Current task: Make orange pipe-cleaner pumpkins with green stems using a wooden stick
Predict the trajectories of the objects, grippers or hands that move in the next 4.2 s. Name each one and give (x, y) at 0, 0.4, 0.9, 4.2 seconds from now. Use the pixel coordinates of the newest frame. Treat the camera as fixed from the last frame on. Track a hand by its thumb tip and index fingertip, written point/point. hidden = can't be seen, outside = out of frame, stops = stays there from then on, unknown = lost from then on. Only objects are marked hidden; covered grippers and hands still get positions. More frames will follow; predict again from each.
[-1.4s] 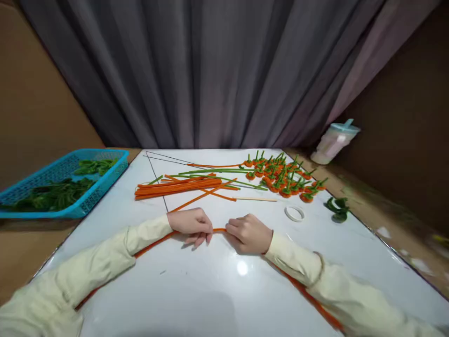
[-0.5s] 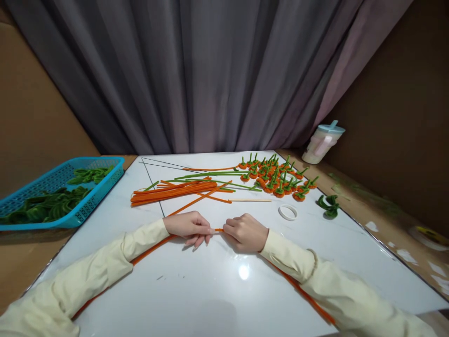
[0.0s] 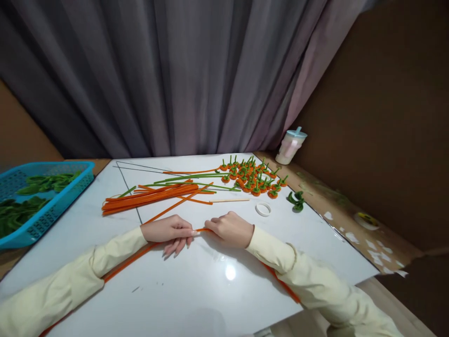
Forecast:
long orange pipe cleaner: (202, 230) (224, 202) (219, 189) (161, 155)
left hand: (198, 234)/(187, 246) (184, 238)/(187, 239) (175, 209)/(174, 211) (187, 230)/(188, 236)
right hand: (208, 232)/(210, 231) (246, 207)/(247, 217) (253, 182)/(247, 152) unknown

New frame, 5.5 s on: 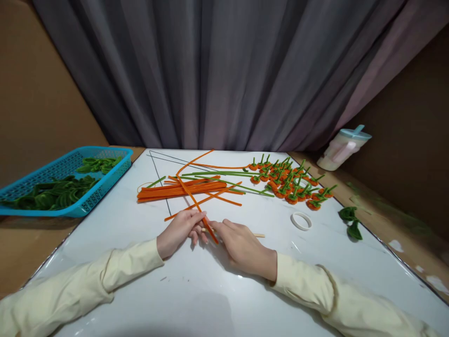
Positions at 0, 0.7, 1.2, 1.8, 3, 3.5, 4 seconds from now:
long orange pipe cleaner: (178, 177) (180, 176) (145, 167) (162, 180) (181, 181) (233, 218) (217, 224)
wooden stick: (242, 233) (238, 235) (237, 235) (240, 238) (252, 211) (263, 188) (274, 166)
left hand: (212, 211)/(207, 225) (215, 223)/(208, 229) (213, 225)/(204, 242) (218, 226)/(204, 236) (232, 226)/(227, 220) (285, 127)/(254, 178) (236, 152)/(235, 173)
right hand: (223, 242)/(207, 226) (213, 237)/(215, 241) (215, 236)/(213, 238) (220, 243)/(210, 234) (240, 214)/(227, 216) (289, 146)/(266, 152) (247, 163)/(238, 165)

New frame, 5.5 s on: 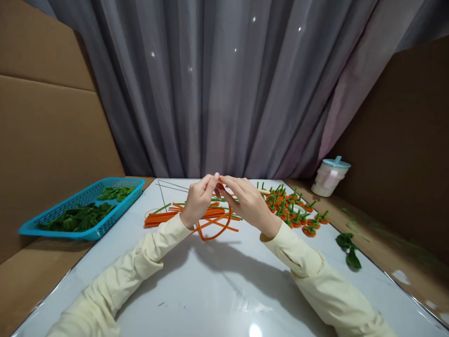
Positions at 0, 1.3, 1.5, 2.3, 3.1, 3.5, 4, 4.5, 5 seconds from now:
wooden stick: (246, 188) (241, 187) hidden hidden (256, 198) (263, 197) (262, 196) (262, 196) (257, 196)
left hand: (219, 176)/(221, 189) (222, 180)/(223, 188) (224, 179)/(224, 188) (228, 182)/(230, 189) (229, 191)/(238, 194) (229, 191)/(241, 195) (232, 190)/(242, 195) (232, 191)/(242, 195) (231, 189)/(238, 191)
right hand: (223, 192)/(217, 180) (226, 187)/(225, 187) (226, 188)/(223, 188) (229, 188)/(223, 182) (239, 191)/(224, 191) (245, 191)/(229, 193) (246, 192)/(230, 194) (249, 193)/(230, 194) (243, 191)/(227, 188)

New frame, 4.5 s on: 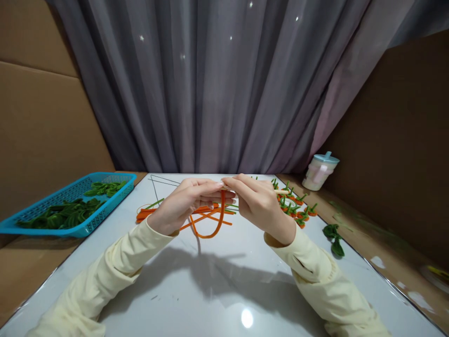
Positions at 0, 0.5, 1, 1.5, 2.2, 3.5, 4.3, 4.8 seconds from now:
long orange pipe cleaner: (203, 237) (200, 238) (196, 239) (195, 238) (178, 257) (158, 222) (201, 244) (235, 238)
wooden stick: (255, 189) (250, 189) (248, 185) (249, 186) (246, 214) (227, 208) (205, 202) (218, 238)
left hand: (225, 184)/(236, 189) (224, 183)/(232, 185) (223, 177)/(227, 180) (223, 176)/(233, 181) (215, 218)/(208, 235) (202, 224)/(203, 233) (197, 211)/(203, 201) (204, 226)/(210, 227)
right hand: (242, 187)/(224, 188) (237, 184)/(220, 182) (228, 184)/(220, 180) (231, 181)/(220, 180) (220, 219)/(219, 221) (218, 236)/(212, 225) (201, 228)/(199, 241) (221, 220)/(231, 234)

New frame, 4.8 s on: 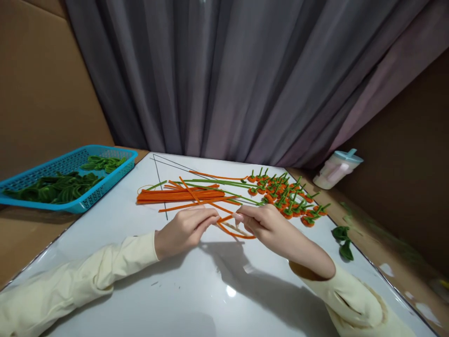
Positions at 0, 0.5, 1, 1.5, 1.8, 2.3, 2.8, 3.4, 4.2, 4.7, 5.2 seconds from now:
long orange pipe cleaner: (251, 237) (268, 241) (291, 322) (268, 283) (255, 269) (268, 258) (265, 262) (272, 275) (300, 324) (287, 271) (272, 287)
wooden stick: (230, 233) (243, 258) (237, 247) (235, 222) (244, 228) (243, 238) (250, 254) (248, 256) (254, 254) (251, 244) (233, 237)
left hand: (216, 218)/(222, 219) (221, 233)/(227, 239) (214, 244)/(229, 247) (216, 206)/(217, 235) (221, 221)/(215, 238) (223, 230)/(214, 242) (220, 237)/(213, 249) (208, 240)/(215, 250) (210, 249)/(230, 242) (209, 244)/(225, 239) (210, 233)/(217, 231)
right hand: (236, 214)/(246, 231) (236, 215)/(242, 227) (220, 231)/(228, 246) (235, 212)/(232, 222) (234, 221)/(228, 229) (226, 222)/(233, 234) (224, 225)/(234, 238) (217, 231)/(227, 247) (217, 236)/(226, 253) (234, 233)/(231, 234) (229, 237)/(221, 235)

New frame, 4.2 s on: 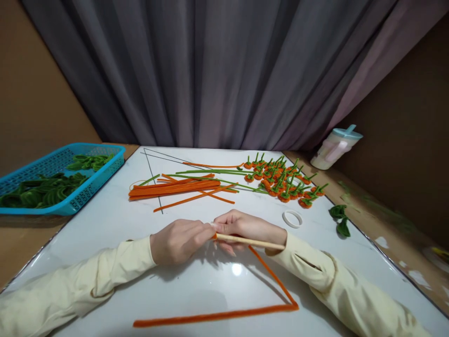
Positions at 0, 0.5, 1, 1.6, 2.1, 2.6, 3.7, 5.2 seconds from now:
long orange pipe cleaner: (295, 307) (283, 256) (269, 271) (267, 273) (265, 274) (263, 274) (261, 268) (283, 256)
wooden stick: (248, 242) (245, 232) (229, 226) (227, 230) (227, 232) (228, 230) (236, 199) (235, 223)
left hand: (204, 240)/(222, 232) (202, 235)/(218, 230) (204, 224)/(212, 222) (207, 227)/(202, 234) (206, 229)/(202, 238) (208, 230)/(210, 234) (204, 206)/(211, 200) (209, 213)/(213, 219)
right hand: (210, 226)/(221, 243) (227, 222)/(225, 223) (224, 226)/(217, 225) (223, 230)/(214, 228) (223, 231)/(215, 228) (227, 229)/(218, 221) (215, 208)/(211, 208) (219, 212)/(224, 223)

